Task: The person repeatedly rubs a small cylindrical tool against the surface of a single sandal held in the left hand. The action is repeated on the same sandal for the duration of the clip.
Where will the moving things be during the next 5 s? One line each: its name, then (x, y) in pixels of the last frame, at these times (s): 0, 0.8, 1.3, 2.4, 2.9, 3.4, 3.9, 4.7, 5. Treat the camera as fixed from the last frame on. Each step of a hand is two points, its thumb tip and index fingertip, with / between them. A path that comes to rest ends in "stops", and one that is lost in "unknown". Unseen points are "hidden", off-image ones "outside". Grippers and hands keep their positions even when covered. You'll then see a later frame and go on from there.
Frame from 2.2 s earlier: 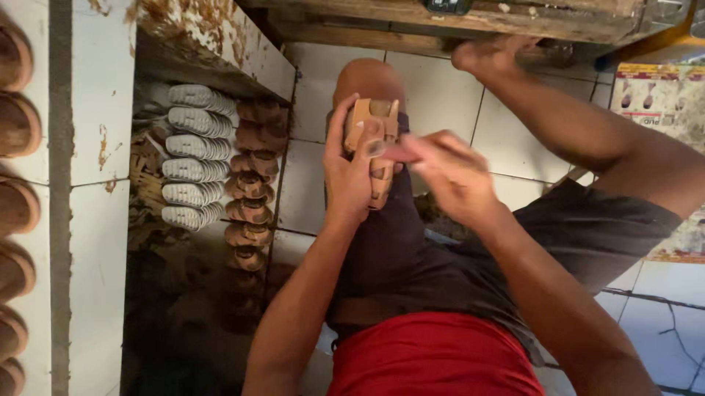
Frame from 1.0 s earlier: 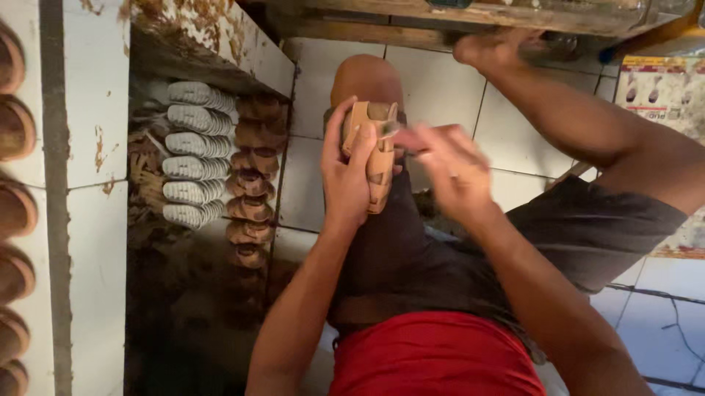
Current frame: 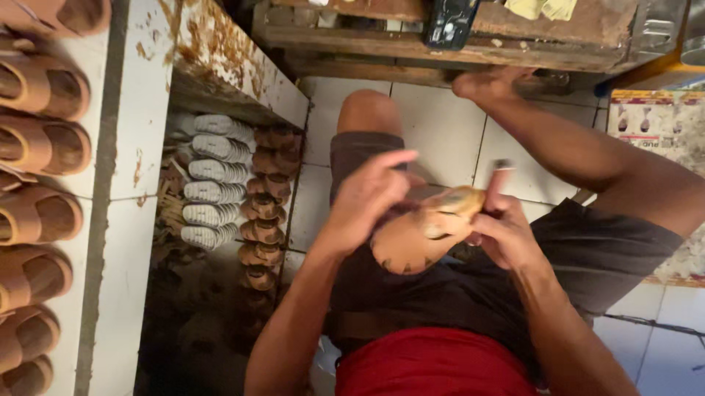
tan strapped sandal: (425, 231) (439, 205) (299, 233) (291, 304) hidden hidden hidden hidden hidden
tan strapped sandal: hidden hidden hidden hidden (288, 310) (324, 144) (379, 152) (385, 157) (385, 157)
small pinkish cylindrical tool: (497, 187) (509, 277) (526, 135) (595, 172) (602, 167) (454, 146) (396, 178) (414, 174) (421, 181)
left hand: (401, 180)/(413, 153) (363, 177)/(420, 154) (283, 234)/(296, 222) (279, 300)/(278, 300) (294, 291)/(298, 275) (280, 146)/(313, 111) (380, 134)/(370, 104) (387, 138)/(378, 107) (387, 137)/(377, 107)
right hand: (469, 221)/(456, 203) (459, 219)/(481, 199) (502, 151)/(502, 150) (596, 173)/(610, 167) (580, 182)/(594, 185) (466, 176)/(453, 161) (418, 197)/(411, 167) (431, 186)/(424, 160) (431, 188)/(421, 164)

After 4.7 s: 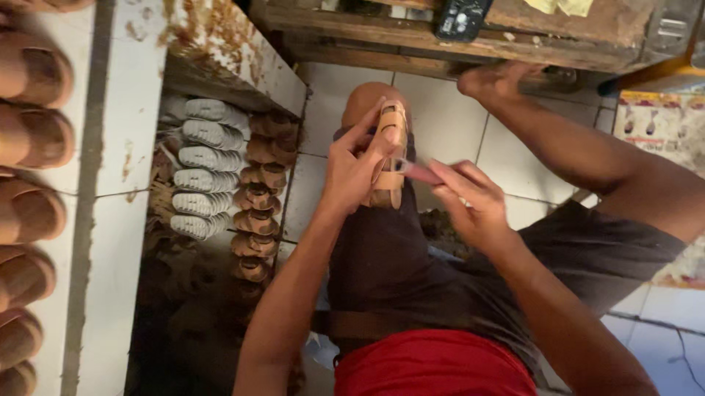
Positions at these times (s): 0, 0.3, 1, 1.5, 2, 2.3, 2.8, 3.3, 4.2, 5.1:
tan strapped sandal: (389, 154) (389, 153) (388, 157) (384, 156) (384, 159) (373, 157) (377, 154) (378, 172) (377, 171) (382, 145)
small pinkish cylindrical tool: (419, 173) (426, 180) (411, 193) (421, 167) (417, 147) (399, 171) (435, 151) (393, 153) (424, 155) (422, 145)
left hand: (392, 134)/(383, 100) (392, 133)/(382, 101) (386, 134)/(378, 105) (374, 129)/(381, 107) (376, 136)/(383, 116) (356, 126)/(375, 123) (368, 139)/(371, 115) (401, 177)/(402, 126) (390, 179)/(398, 133) (405, 177)/(406, 116)
right hand: (435, 185)/(430, 159) (435, 188)/(426, 163) (428, 199)/(424, 175) (431, 177)/(426, 149) (425, 170)/(425, 143) (410, 178)/(407, 153) (439, 172)/(438, 170) (422, 169)/(418, 142) (430, 171)/(424, 143) (435, 162)/(429, 134)

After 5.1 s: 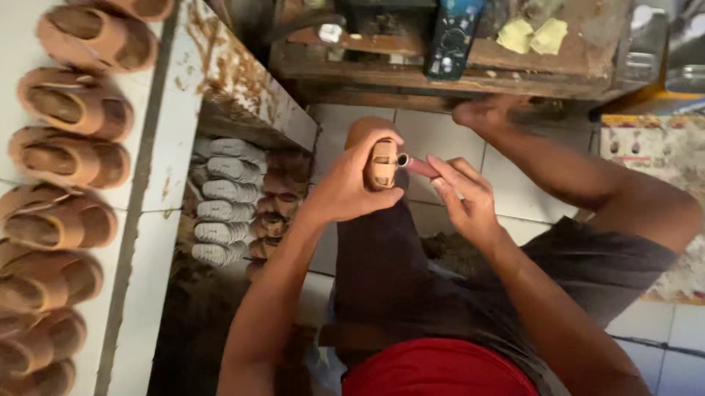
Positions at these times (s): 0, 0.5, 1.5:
tan strapped sandal: (381, 166) (383, 172) (382, 185)
small pinkish cylindrical tool: (418, 166) (386, 186) (421, 180)
left hand: (403, 193)/(400, 140) (399, 199)/(397, 147) (397, 206)/(396, 158)
right hand: (431, 181)/(423, 156) (417, 193)/(413, 171) (436, 189)/(432, 166)

